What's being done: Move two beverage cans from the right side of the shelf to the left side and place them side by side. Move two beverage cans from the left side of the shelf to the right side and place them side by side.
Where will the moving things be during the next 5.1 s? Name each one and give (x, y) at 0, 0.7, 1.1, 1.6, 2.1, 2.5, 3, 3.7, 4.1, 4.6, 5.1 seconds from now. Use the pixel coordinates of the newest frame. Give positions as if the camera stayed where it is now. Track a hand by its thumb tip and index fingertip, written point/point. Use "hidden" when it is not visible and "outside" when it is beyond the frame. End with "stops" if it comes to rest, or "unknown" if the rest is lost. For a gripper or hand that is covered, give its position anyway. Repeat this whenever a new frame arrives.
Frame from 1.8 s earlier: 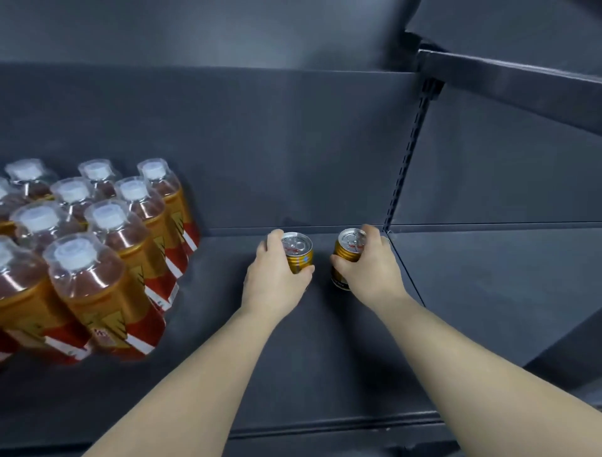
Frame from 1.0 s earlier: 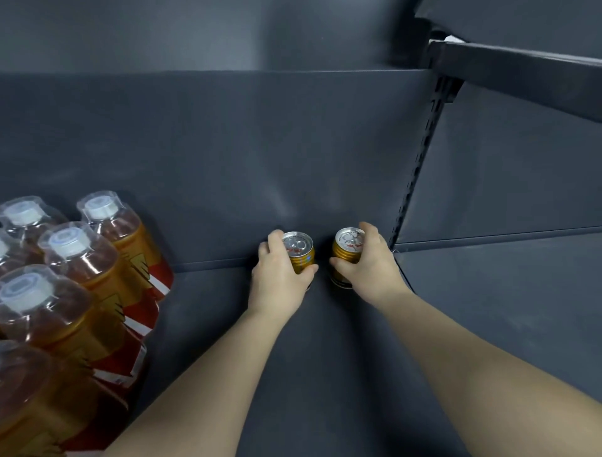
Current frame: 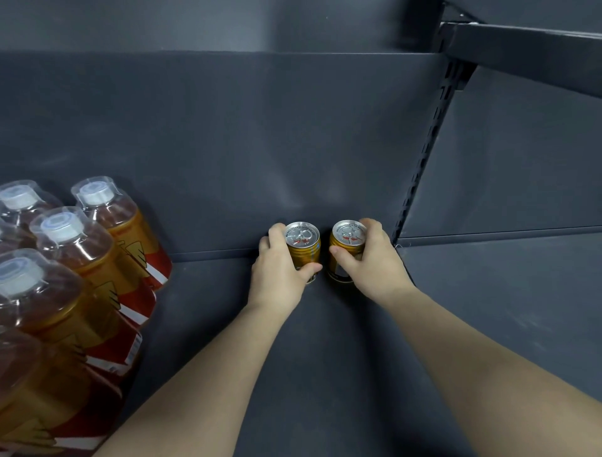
gold beverage can: (346, 249) (348, 249) (348, 249) (353, 246) (355, 241) stops
left hand: (318, 265)/(287, 229) (313, 265)/(280, 221) (311, 267)/(280, 221) (320, 263)/(284, 222) (319, 259)/(290, 225) (322, 259)/(290, 226) (322, 262)/(291, 229) (308, 295)/(273, 252) (310, 360)/(275, 301) outside outside
right hand: (333, 247)/(358, 222) (333, 250)/(360, 214) (336, 252)/(358, 215) (341, 252)/(372, 217) (341, 251)/(365, 228) (340, 252)/(370, 223) (344, 255)/(363, 231) (341, 285)/(367, 256) (339, 344)/(352, 307) outside outside

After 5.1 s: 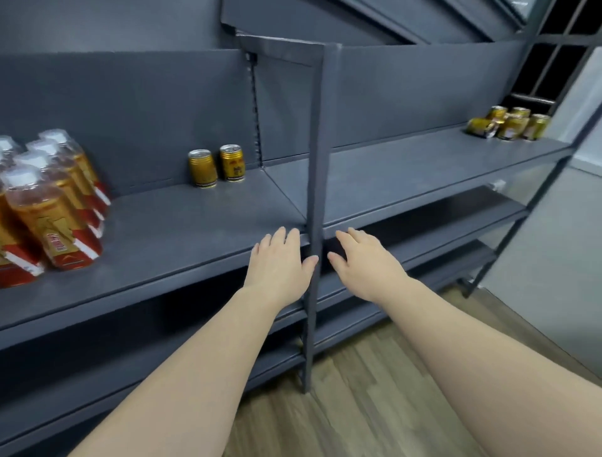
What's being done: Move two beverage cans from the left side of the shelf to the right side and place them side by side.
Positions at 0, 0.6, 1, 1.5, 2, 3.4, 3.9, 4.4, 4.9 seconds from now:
left hand: (313, 255)/(293, 231) (517, 261)/(489, 239) (541, 224)/(518, 217) (575, 191)/(555, 177) (581, 165)/(560, 154) (484, 116)/(463, 117) (482, 118)/(466, 122) (488, 130)/(475, 112) (496, 132)/(480, 119)
right hand: (331, 252)/(339, 233) (553, 264)/(555, 253) (571, 223)/(577, 217) (601, 192)/outside outside (503, 127)/(513, 117) (501, 125)/(512, 119) stops

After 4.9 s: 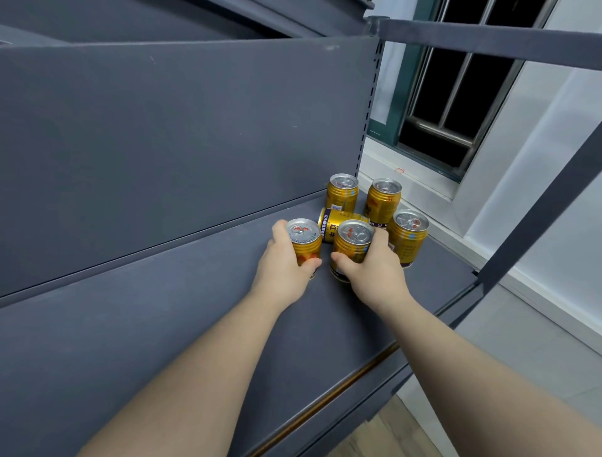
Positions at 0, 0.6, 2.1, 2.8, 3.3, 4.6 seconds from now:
gold beverage can: (351, 249) (343, 263) hidden hidden hidden hidden
right hand: (334, 251)/(364, 232) (322, 264)/(356, 238) unknown

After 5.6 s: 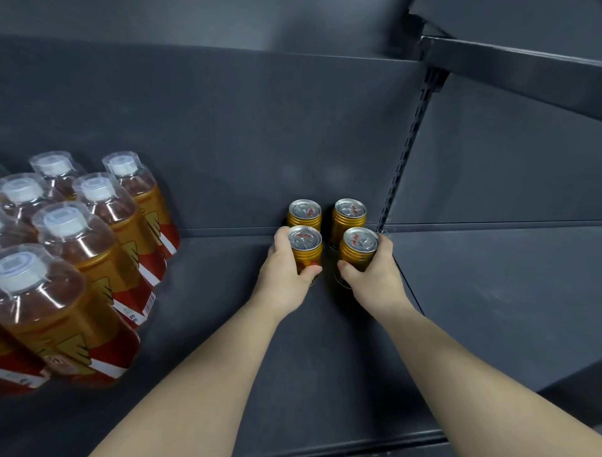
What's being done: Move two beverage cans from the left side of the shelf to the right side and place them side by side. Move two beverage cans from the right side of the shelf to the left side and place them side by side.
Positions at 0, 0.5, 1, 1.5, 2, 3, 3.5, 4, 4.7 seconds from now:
left hand: (318, 266)/(289, 225) (318, 266)/(288, 224) (318, 267)/(288, 225) (318, 266)/(287, 233) (317, 261)/(290, 229) (318, 261)/(288, 229) (304, 285)/(268, 251) (311, 383)/(284, 328) outside
right hand: (339, 262)/(372, 232) (341, 266)/(380, 236) (335, 267)/(376, 240) (339, 262)/(371, 238) (336, 256)/(367, 237) (334, 257)/(367, 238) (333, 282)/(372, 254) (342, 368)/(351, 325) outside

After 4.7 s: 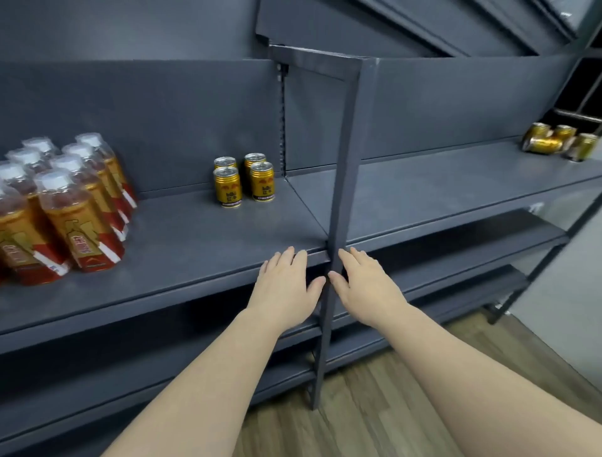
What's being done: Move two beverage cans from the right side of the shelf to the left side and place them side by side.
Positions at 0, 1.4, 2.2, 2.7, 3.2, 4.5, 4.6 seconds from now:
gold beverage can: (581, 147) (581, 147) (581, 147) (581, 147) (578, 147) (565, 145) (565, 146)
left hand: (321, 274)/(302, 249) outside/(587, 191) outside (568, 152)/(552, 143) (548, 148)/(539, 129) (545, 144)/(524, 133) (545, 144)/(524, 133)
right hand: (332, 270)/(342, 248) outside outside (597, 153)/outside (570, 147)/(591, 135) (560, 145)/(569, 135) (559, 146)/(569, 135)

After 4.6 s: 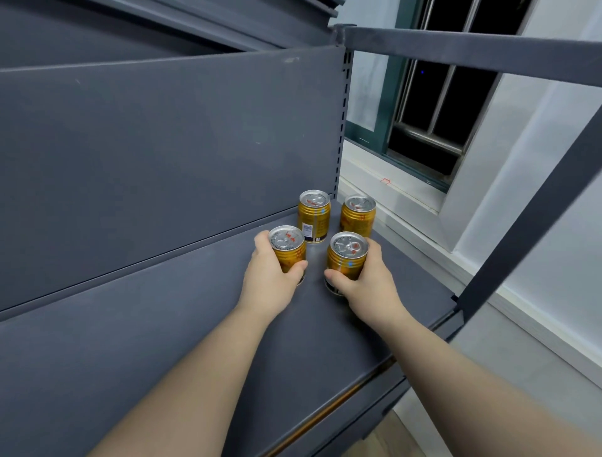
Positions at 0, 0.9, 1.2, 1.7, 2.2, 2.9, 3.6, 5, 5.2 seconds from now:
gold beverage can: (289, 251) (178, 319) outside hidden hidden hidden hidden hidden hidden
gold beverage can: (346, 261) (248, 311) (60, 444) hidden hidden hidden hidden hidden hidden
left hand: (305, 260)/(271, 231) (205, 319)/(155, 303) outside unknown
right hand: (325, 270)/(353, 236) (223, 331)/(251, 279) outside/(60, 387) unknown

